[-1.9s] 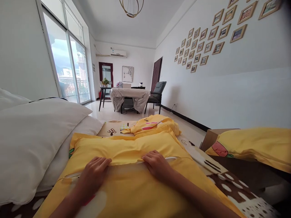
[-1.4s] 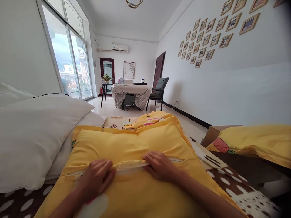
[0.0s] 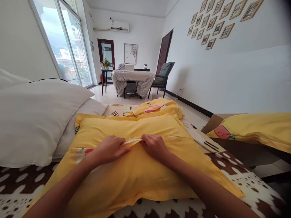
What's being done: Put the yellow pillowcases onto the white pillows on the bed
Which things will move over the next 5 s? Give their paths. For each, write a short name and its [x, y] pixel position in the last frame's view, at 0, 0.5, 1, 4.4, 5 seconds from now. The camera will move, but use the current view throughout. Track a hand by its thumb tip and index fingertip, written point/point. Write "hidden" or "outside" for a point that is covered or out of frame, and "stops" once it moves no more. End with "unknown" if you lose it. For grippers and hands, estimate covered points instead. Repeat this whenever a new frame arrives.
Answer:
pillow in yellow pillowcase: [132, 153] [134, 152] [134, 151] [132, 138] [131, 137]
left hand: [127, 145]/[120, 151] [122, 138]/[120, 144] [101, 149]/[101, 142] [103, 130]/[100, 132] [93, 122]/[95, 124]
right hand: [140, 140]/[143, 143] [169, 139]/[171, 141] [167, 133]/[168, 137] [164, 132]/[162, 121] [171, 122]/[171, 126]

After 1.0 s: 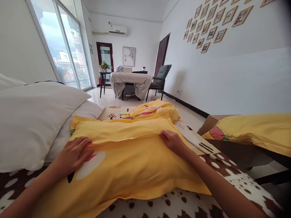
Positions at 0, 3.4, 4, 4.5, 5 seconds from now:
pillow in yellow pillowcase: [127, 153] [126, 140] [125, 139] [129, 139] [130, 142]
left hand: [94, 151]/[94, 145] [98, 132]/[95, 134] [87, 125]/[89, 126] [94, 132]/[96, 127] [95, 133]/[100, 136]
right hand: [160, 134]/[161, 138] [158, 133]/[156, 123] [165, 123]/[165, 127] [164, 135]/[162, 127] [171, 133]/[166, 133]

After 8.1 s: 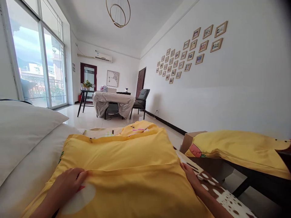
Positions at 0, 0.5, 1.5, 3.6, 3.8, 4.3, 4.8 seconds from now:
pillow in yellow pillowcase: [121, 176] [119, 174] [119, 175] [122, 179] [119, 179] [112, 182] [109, 184]
left hand: [83, 175]/[83, 182] [83, 175]/[82, 181] [83, 172]/[76, 183] [78, 167]/[68, 178] [73, 165]/[63, 179] [74, 183]/[56, 205] [53, 200]/[63, 189]
right hand: [178, 161]/[175, 166] [189, 180]/[187, 185] [177, 168]/[175, 170] [178, 165]/[179, 174] [177, 160]/[179, 166] [140, 162]/[140, 166] [131, 156]/[135, 163]

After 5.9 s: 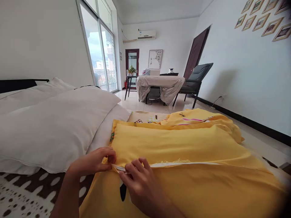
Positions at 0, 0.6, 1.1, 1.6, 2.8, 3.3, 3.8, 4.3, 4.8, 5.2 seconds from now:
pillow in yellow pillowcase: [175, 173] [176, 171] [175, 171] [178, 172] [182, 166] [200, 172] [194, 174] [182, 174] [182, 170] [178, 169]
left hand: [109, 166]/[111, 166] [115, 155]/[115, 159] [116, 156]/[114, 160] [115, 165]/[113, 162] [144, 160]/[141, 160] [136, 138]/[135, 137] unknown
right hand: [128, 177]/[123, 177] [126, 180]/[119, 179] [119, 189]/[117, 185] [119, 189]/[118, 186] [263, 172]/[257, 170] [279, 169]/[269, 166] [265, 178]/[274, 183] [269, 179]/[273, 183] [271, 182]/[277, 186] [265, 182]/[268, 185]

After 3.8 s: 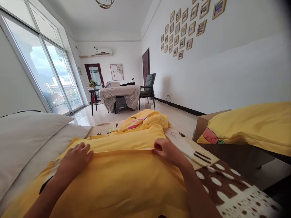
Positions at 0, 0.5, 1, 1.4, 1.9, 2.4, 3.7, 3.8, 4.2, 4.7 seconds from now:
pillow in yellow pillowcase: [114, 168] [107, 173] [106, 170] [106, 170] [106, 172] [107, 171] [105, 171] stops
right hand: [154, 150]/[156, 151] [156, 150]/[156, 151] [156, 151]/[157, 152] [155, 152]/[156, 154] [155, 153]/[154, 155] [152, 153]/[154, 155] [149, 153]/[150, 157] stops

